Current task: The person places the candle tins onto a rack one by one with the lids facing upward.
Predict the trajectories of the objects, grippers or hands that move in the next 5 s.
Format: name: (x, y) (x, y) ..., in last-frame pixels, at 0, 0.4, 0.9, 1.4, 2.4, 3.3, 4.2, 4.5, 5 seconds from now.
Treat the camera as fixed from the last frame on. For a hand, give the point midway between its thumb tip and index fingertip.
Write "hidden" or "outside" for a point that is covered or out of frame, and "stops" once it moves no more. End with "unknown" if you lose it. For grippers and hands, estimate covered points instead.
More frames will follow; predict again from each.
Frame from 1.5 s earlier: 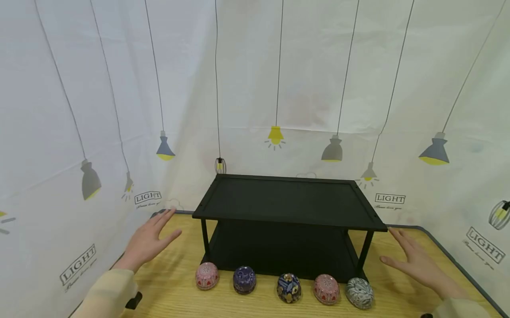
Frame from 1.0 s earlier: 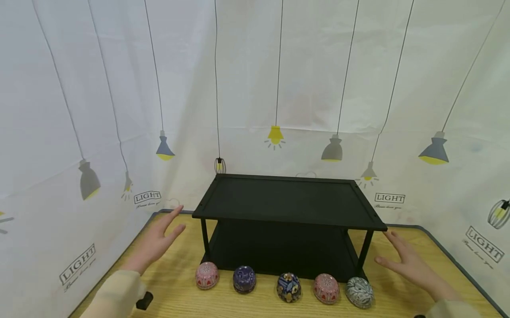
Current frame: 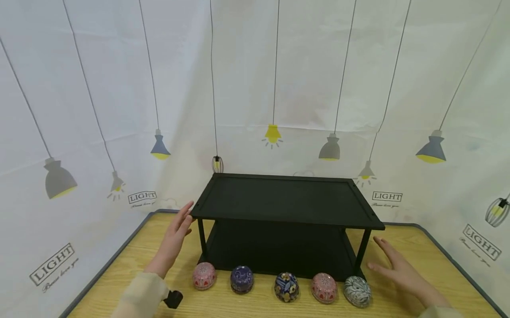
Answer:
right hand: (365, 245) (365, 247) (363, 253) (360, 254) (357, 262) (352, 271) (350, 278) stops

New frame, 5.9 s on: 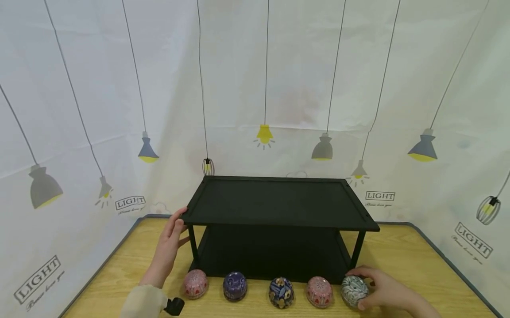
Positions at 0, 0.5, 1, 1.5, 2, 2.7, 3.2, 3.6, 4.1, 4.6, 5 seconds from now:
gray and white patterned candle tin: (355, 291) (353, 289) (352, 289) (352, 287) (350, 286) (347, 286) (346, 285) (345, 284) (345, 281) (343, 281) (343, 275)
right hand: (347, 279) (346, 278) (345, 278) (346, 276) (344, 275) (342, 276) (342, 274) (340, 273) (340, 270) (337, 271) (336, 266)

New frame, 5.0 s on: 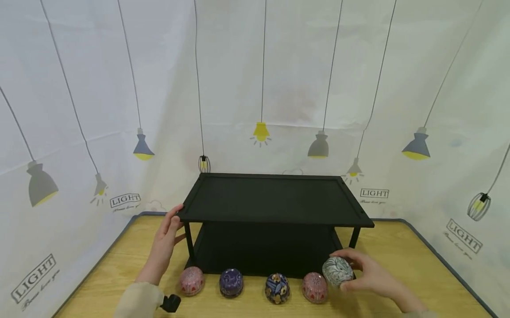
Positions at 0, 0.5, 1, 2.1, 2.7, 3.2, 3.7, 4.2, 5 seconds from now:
gray and white patterned candle tin: (338, 271) (336, 268) (334, 267) (333, 265) (330, 263) (328, 264) (326, 263) stops
right hand: (331, 262) (329, 260) (330, 259) (329, 258) (325, 256) (323, 256) (322, 256) stops

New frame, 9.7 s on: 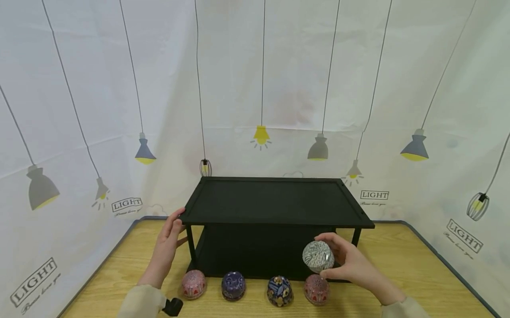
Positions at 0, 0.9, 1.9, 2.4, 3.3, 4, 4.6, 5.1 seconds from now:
gray and white patterned candle tin: (318, 257) (308, 255) (305, 250) (302, 245) (289, 239) (283, 234) (271, 222) (264, 215)
right hand: (315, 249) (304, 246) (301, 243) (298, 239) (286, 234) (280, 230) (270, 218) (262, 213)

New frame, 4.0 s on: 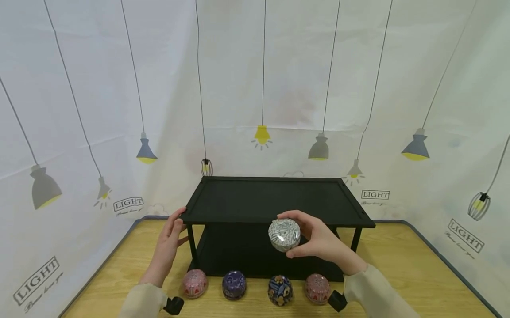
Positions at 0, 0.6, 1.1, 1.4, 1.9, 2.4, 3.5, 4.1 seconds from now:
gray and white patterned candle tin: (284, 234) (272, 222) (265, 215) (263, 209) (258, 207) (254, 203) (243, 197) (238, 193)
right hand: (281, 230) (271, 218) (263, 213) (261, 207) (257, 204) (253, 201) (242, 196) (237, 191)

